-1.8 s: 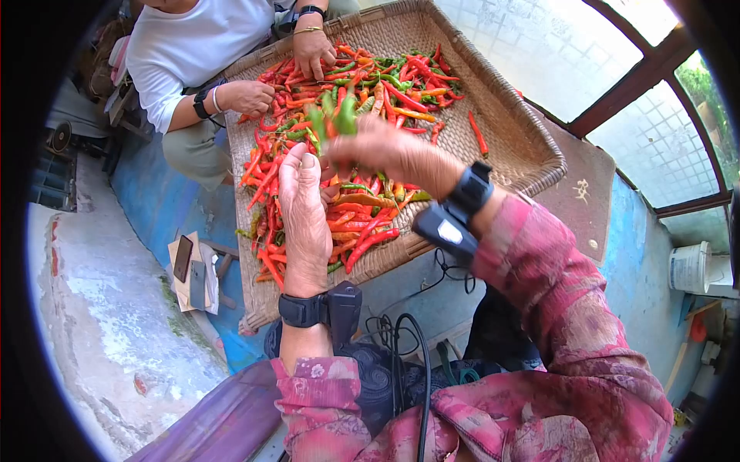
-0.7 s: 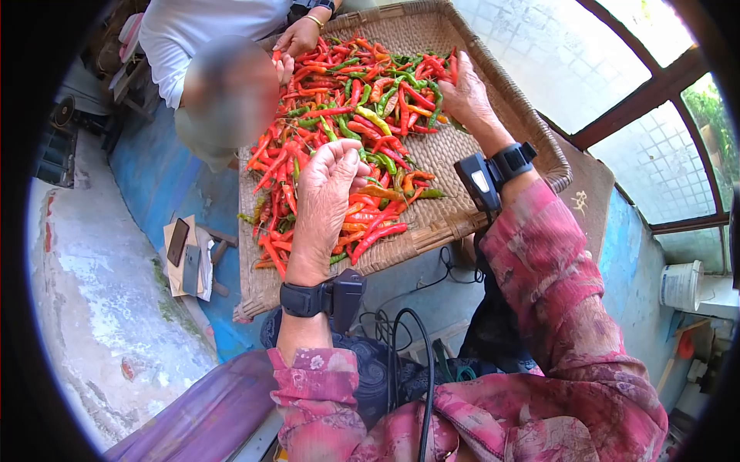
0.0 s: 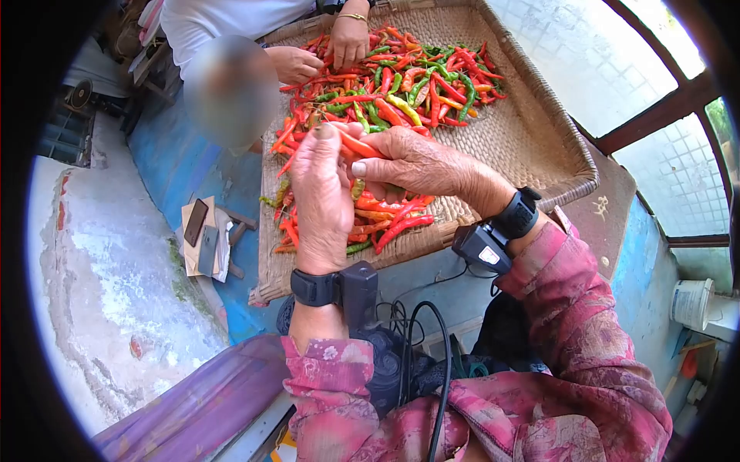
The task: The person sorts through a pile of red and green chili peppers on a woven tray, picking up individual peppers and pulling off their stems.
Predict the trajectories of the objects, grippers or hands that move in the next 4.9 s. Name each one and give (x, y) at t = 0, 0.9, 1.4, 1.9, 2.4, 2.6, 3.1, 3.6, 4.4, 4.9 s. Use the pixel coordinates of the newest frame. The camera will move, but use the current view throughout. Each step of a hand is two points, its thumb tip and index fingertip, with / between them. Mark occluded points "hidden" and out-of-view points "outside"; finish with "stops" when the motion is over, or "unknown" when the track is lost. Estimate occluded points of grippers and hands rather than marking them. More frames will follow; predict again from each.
plump orange-red chili: (358, 146) (299, 159) (327, 184) (328, 181) (309, 179) (320, 178) (321, 176) (350, 172) (322, 176) (335, 174)
brownish orange chili: hidden hidden (353, 129) (350, 151) (399, 58) (409, 73) (409, 73) (409, 73) hidden hidden
dark green chili: hidden hidden hidden hidden hidden (384, 135) (374, 135) (354, 130) hidden hidden
slender green chili: hidden hidden hidden hidden hidden hidden hidden hidden (357, 145) (360, 161)
left hand: (323, 124)/(341, 125) (247, 136)/(269, 141) (312, 123)/(314, 134) (329, 125)/(328, 130) (280, 125)/(291, 128) (308, 123)/(308, 126) (320, 124)/(320, 125) (369, 129)/(363, 120) (324, 126)/(322, 132) (342, 125)/(338, 127)
right hand: (354, 167)/(366, 182) (395, 179)/(406, 169) (373, 157)/(385, 160) (359, 177)/(370, 177) (406, 82)/(416, 84) (397, 139)/(402, 125) (398, 124)/(408, 116) (369, 143)/(375, 147) (368, 151)/(379, 146) (349, 167)/(361, 180)

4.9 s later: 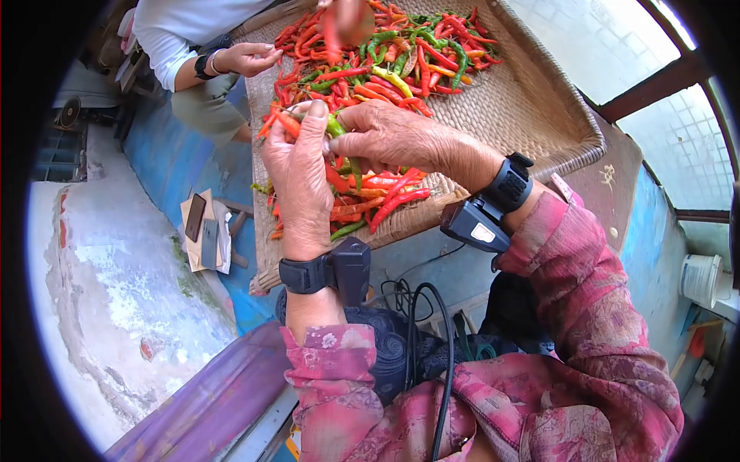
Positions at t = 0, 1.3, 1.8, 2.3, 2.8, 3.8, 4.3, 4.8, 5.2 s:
pale yellow chili: (393, 80) (393, 80) (393, 80) (393, 80) (393, 80) (342, 127) (330, 133) (324, 120) (388, 36)
left hand: (317, 101)/(314, 104) (274, 102)/(295, 103) (280, 108)/(296, 101) (256, 119)/(269, 109) (273, 110)/(286, 104) (286, 107)/(292, 103) (308, 104)/(315, 107) (282, 101)/(302, 93) (288, 106)/(296, 99)
right hand: (329, 144)/(345, 157) (324, 172)/(348, 160) (328, 178)/(348, 168) (399, 42)/(416, 44) (388, 115)/(399, 83) (355, 150)/(371, 140) (329, 153)/(344, 145) (336, 137)/(347, 158) (374, 114)/(373, 105)

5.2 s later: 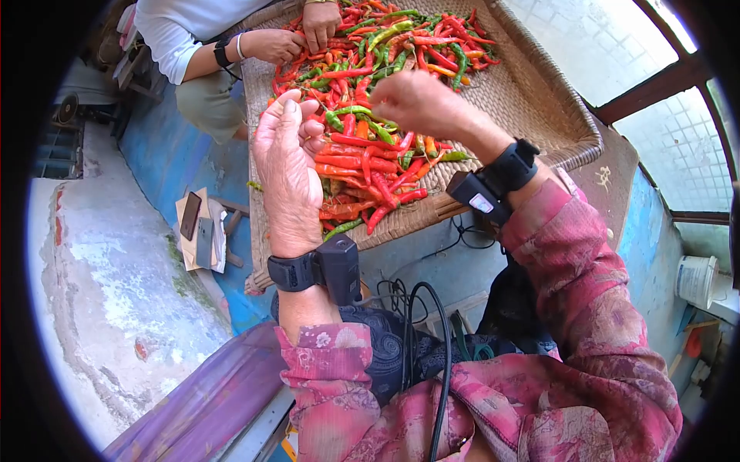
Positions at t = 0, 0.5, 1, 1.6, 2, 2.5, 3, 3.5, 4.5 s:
broad red chili: hidden hidden (322, 104) (389, 36) stops
left hand: (288, 101)/(297, 95) (302, 101)/(313, 97) (328, 94)/(340, 105) (285, 99)/(303, 106) (302, 96)/(316, 103) (311, 97)/(323, 104) (318, 97)/(333, 104) (336, 100)/(344, 99) (335, 99)/(342, 100)
right hand: (374, 112)/(373, 103) (400, 116)/(394, 113) (340, 123)/(364, 131) (395, 42)/(396, 59) (412, 107)/(414, 103) (388, 113)/(380, 90) (362, 126)/(370, 126) (390, 90)/(397, 86) (401, 143)/(394, 126)

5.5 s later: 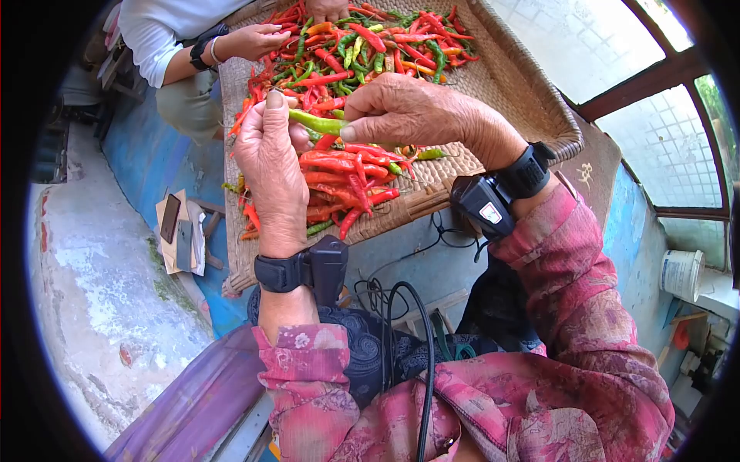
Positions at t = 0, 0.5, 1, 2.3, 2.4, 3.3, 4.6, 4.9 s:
light green chili: (318, 122) (372, 32) (382, 39) hidden hidden hidden hidden hidden
long green chili: hidden hidden hidden (338, 23) (343, 24) (351, 51) (405, 40) (405, 40)
left hand: (275, 94)/(292, 104) (270, 99)/(282, 98) (286, 97)/(298, 99) (293, 95)/(289, 95) (299, 98)/(292, 92) (296, 95)/(301, 90) (276, 96)/(288, 95) (278, 95)/(290, 93)
right hand: (349, 137)/(355, 131) (386, 32)/(382, 40) (364, 114)/(367, 104) (358, 34)/(338, 55) (366, 31)/(351, 54) (367, 40)/(356, 51) (349, 93)/(357, 86) (350, 115)/(360, 94)

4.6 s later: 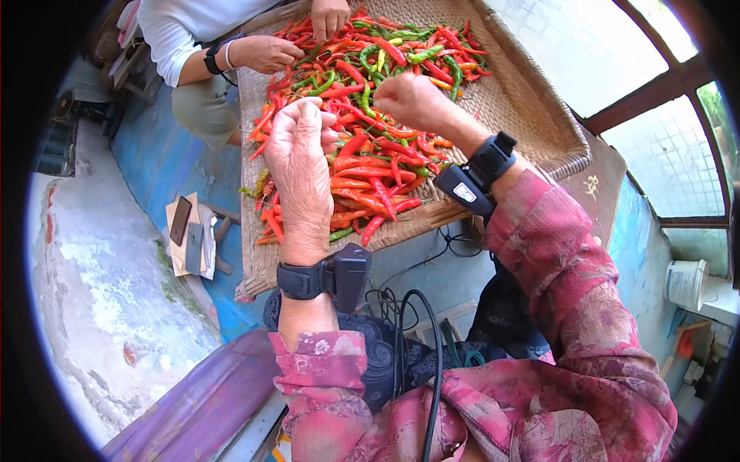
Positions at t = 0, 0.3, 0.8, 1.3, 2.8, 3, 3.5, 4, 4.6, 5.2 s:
bright red chili: hidden hidden (400, 92) (357, 98) hidden hidden hidden hidden hidden hidden
tapered red chili: hidden hidden hidden hidden (401, 109) (441, 83) (408, 74) (363, 83) (285, 115) (374, 114)
curved green chili: hidden hidden hidden hidden hidden hidden (413, 114) (416, 69) (350, 87) (389, 102)
left hand: (307, 103)/(318, 103) (310, 102)/(320, 100) (329, 104)/(341, 106) (353, 103)/(361, 105) (327, 103)/(340, 106) (337, 105)/(349, 110) (386, 108)/(389, 109) (364, 114)/(377, 122) (332, 109)/(330, 109) (403, 136)/(402, 134)
right hand: (372, 105)/(378, 97) (370, 126)/(380, 105) (418, 107)/(421, 103) (379, 119)/(375, 128) (403, 125)/(407, 116) (430, 105)/(429, 100) (399, 72)/(396, 105) (417, 31)/(409, 43) (396, 60)/(393, 31) (373, 118)/(387, 122)

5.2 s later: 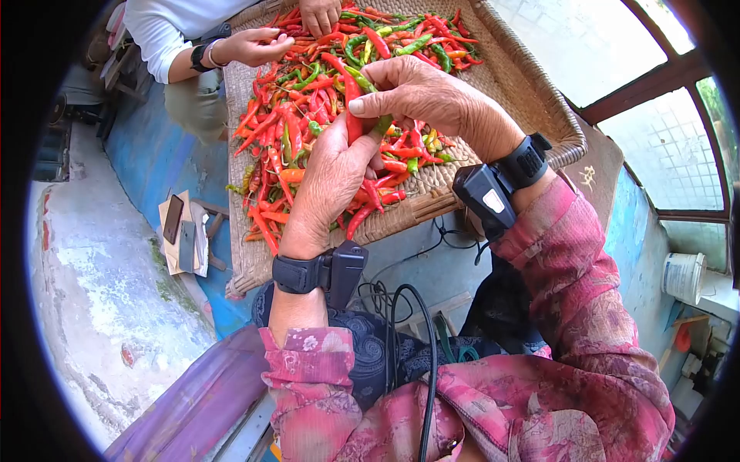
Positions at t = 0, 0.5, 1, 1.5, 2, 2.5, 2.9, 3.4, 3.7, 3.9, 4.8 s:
large orange-red chili: hidden hidden hidden (394, 47) (324, 104) (316, 82) (352, 51) (383, 68) hidden hidden hidden
long curved red chili: hidden hidden hidden (409, 87) (295, 116) (298, 112) (322, 107) (316, 111) (315, 115) (313, 115) hidden
left hand: (383, 128)/(384, 126) (344, 104)/(341, 99) (345, 109)/(346, 101) (353, 110)/(355, 105) (309, 96)/(326, 104) (327, 97)/(333, 106) (353, 103)/(358, 105) (341, 104)/(355, 107) (326, 103)/(332, 99) (322, 101)/(324, 97) (286, 99)/(301, 103)
right hand: (351, 110)/(367, 114) (412, 98)/(393, 83) (409, 121)/(401, 114) (429, 84)/(431, 72) (362, 131)/(375, 118) (339, 121)/(341, 110) (347, 81)/(349, 89) (370, 74)/(383, 93) (365, 79)/(369, 78) (349, 122)/(357, 119) (370, 128)/(379, 125)

